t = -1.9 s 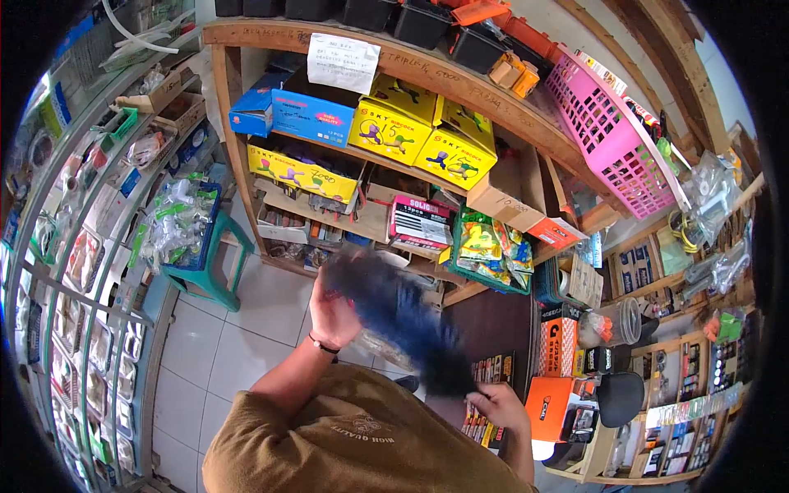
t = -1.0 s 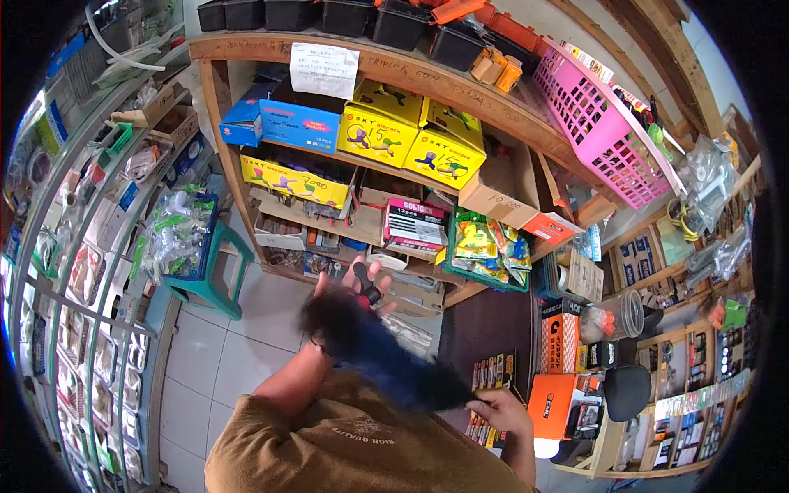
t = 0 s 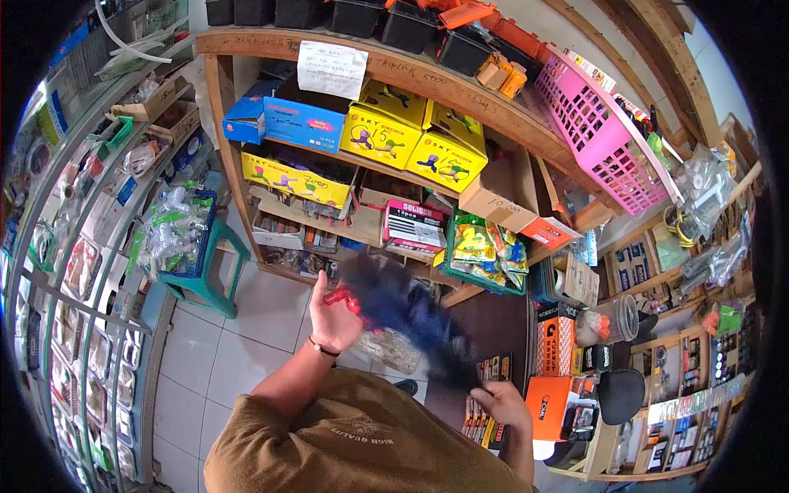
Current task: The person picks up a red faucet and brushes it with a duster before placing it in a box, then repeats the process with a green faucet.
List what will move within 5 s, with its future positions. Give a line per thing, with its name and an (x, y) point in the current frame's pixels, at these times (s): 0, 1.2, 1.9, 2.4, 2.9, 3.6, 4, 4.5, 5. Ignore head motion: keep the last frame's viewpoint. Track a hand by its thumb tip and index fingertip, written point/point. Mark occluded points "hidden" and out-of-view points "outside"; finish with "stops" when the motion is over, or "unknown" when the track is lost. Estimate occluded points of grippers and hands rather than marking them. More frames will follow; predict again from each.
dark blue feather duster: (413, 318) (397, 341) (425, 312) (395, 356) (391, 355) (412, 320) (408, 332) (383, 362) (391, 346)
red faucet with black handle: (348, 299) hidden (357, 306) (366, 290) (364, 288) (352, 307) (339, 300) (359, 296) (360, 274)

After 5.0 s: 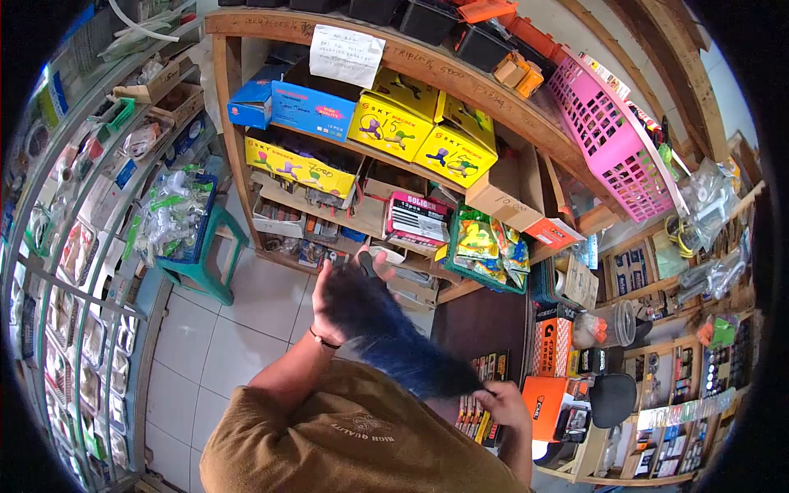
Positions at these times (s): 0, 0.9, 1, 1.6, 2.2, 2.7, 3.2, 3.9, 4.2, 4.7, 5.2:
dark blue feather duster: (394, 341) (421, 303) (385, 351) (383, 355) (380, 376) (379, 350) (421, 245) (418, 214) stops
red faucet with black handle: (366, 267) (358, 294) (367, 284) (361, 283) (358, 291) (354, 280) (350, 316) (392, 312) (466, 302) (510, 293) (548, 241)
left hand: (326, 259)/(370, 247) (331, 258)/(373, 247) (328, 258)/(370, 246) (325, 258)/(369, 244) (319, 260)/(364, 245) (311, 261)/(356, 245) (320, 277)/(363, 271) (387, 298)/(391, 273) (468, 304)/(454, 272) (521, 224)/(534, 203) (514, 220)/(516, 215)
right hand: (473, 394)/(479, 396) (473, 394)/(480, 397) (471, 399)/(478, 401) (472, 394)/(478, 395) (469, 401)/(478, 403) (466, 390)/(470, 392) (427, 294)/(426, 304) (427, 307)/(442, 279) (466, 314)/(480, 281) (516, 295)/(519, 274) (548, 244)/(562, 225)

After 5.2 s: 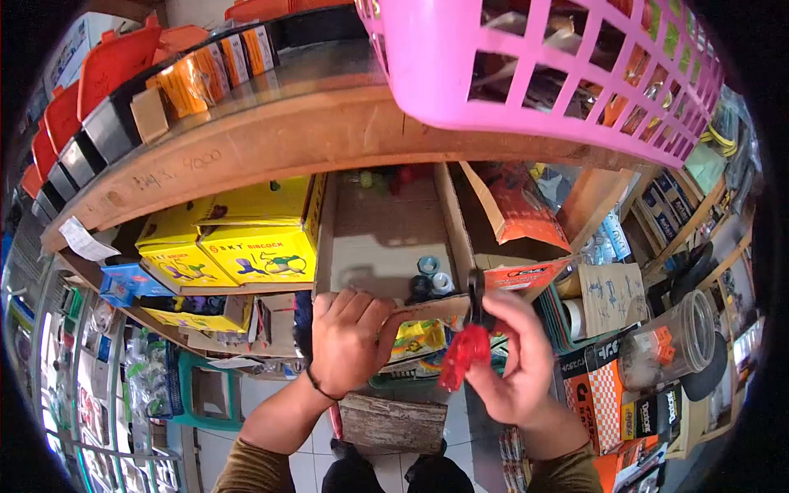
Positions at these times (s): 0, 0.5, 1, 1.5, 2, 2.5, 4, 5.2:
red faucet with black handle: (469, 345) (392, 235) (395, 218) (398, 199) stops
open brown cardboard box: (388, 246) (393, 265) (388, 260) (387, 257) (391, 248) (391, 223) (387, 246) (387, 246)
left hand: (397, 317)/(391, 310) (401, 352)/(391, 342) (402, 347)/(393, 337) (394, 335)/(387, 326) (393, 316)/(387, 309) (395, 274)/(388, 263) unknown
right hand: (460, 364)/(486, 299) (396, 219)/(385, 187) (390, 190)/(394, 194) (423, 229)/(408, 219) (436, 334)/(431, 326) (431, 287)/(425, 280) unknown

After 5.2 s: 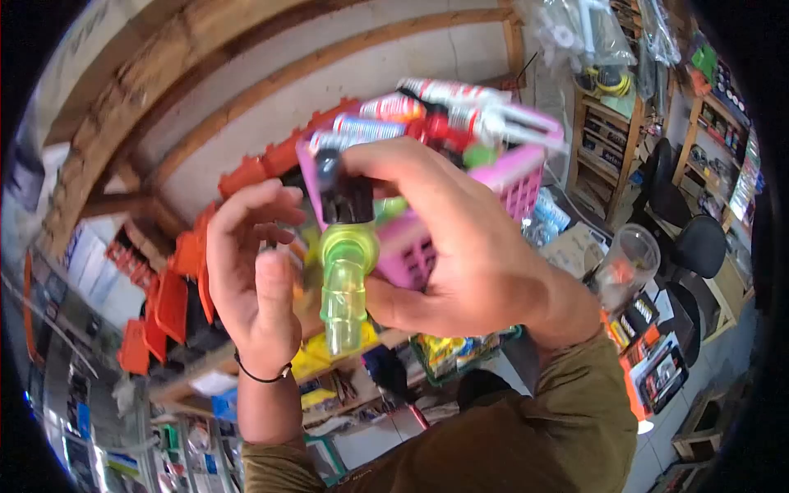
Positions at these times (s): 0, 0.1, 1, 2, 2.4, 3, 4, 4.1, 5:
dark blue feather duster: (391, 376) (390, 377) (387, 382) (471, 478) outside outside (474, 485) outside outside
green faucet with black handle: (346, 253) (347, 397) outside (415, 476) (405, 492) (420, 486) outside outside outside
left hand: (287, 262)/(276, 200) (292, 385)/(296, 320) outside (385, 475)/(405, 454) outside/(397, 477) outside/(411, 475) outside/(412, 479) outside/(416, 481) outside/(418, 482)
right hand: (370, 298)/(342, 177) (361, 421)/(330, 347) (404, 406)/(421, 390) (542, 488)/(548, 489) outside/(535, 492) outside (544, 492)/(545, 491) outside outside

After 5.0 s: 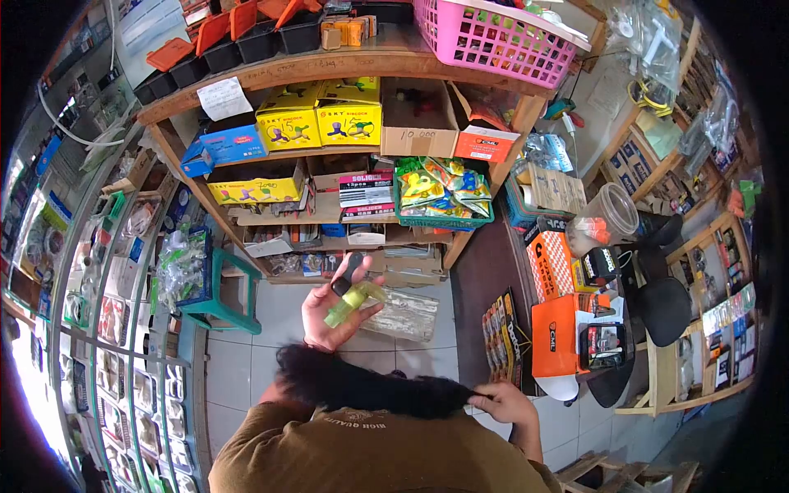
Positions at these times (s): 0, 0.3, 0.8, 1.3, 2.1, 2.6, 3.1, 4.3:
dark blue feather duster: (372, 387) (387, 356) (383, 361) (405, 316) (388, 326) (403, 292) (361, 315) (290, 320)
green faucet with black handle: (353, 296) (360, 291) (354, 290) (336, 312) (328, 309) (324, 308) (285, 336) (212, 342)
left hand: (323, 279)/(354, 254) (319, 273)/(357, 255) (309, 276)/(354, 259) (309, 267)/(353, 249) (297, 271)/(341, 252) (277, 282)/(322, 260) (245, 299)/(285, 272) (182, 311)/(210, 286)
right hand: (469, 399)/(472, 399) (475, 388)/(476, 390) (471, 391)/(473, 392) (471, 382)/(478, 390) (464, 385)/(467, 390) (467, 370)/(473, 378) (445, 365)/(456, 372) (364, 392)/(379, 403)

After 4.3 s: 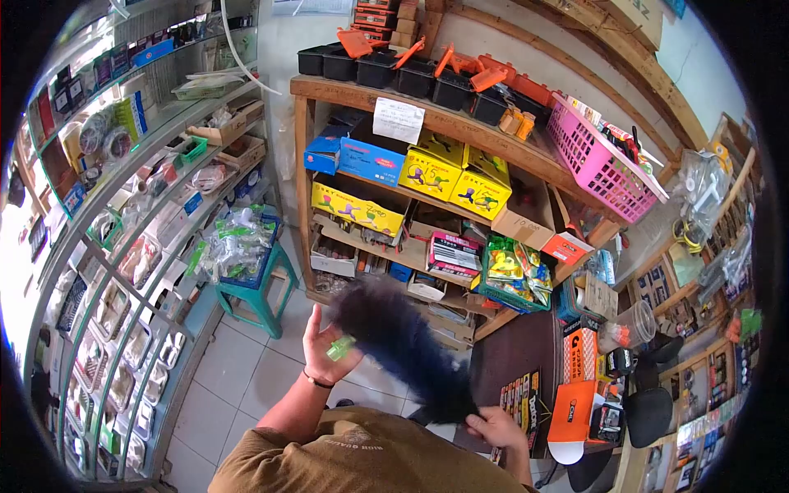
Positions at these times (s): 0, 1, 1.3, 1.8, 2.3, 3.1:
dark blue feather duster: (407, 345) (393, 378) (397, 372) (389, 386) (384, 390) (407, 353)
green faucet with black handle: (341, 346) (378, 313) (381, 313) (376, 316) (371, 322) (351, 345)

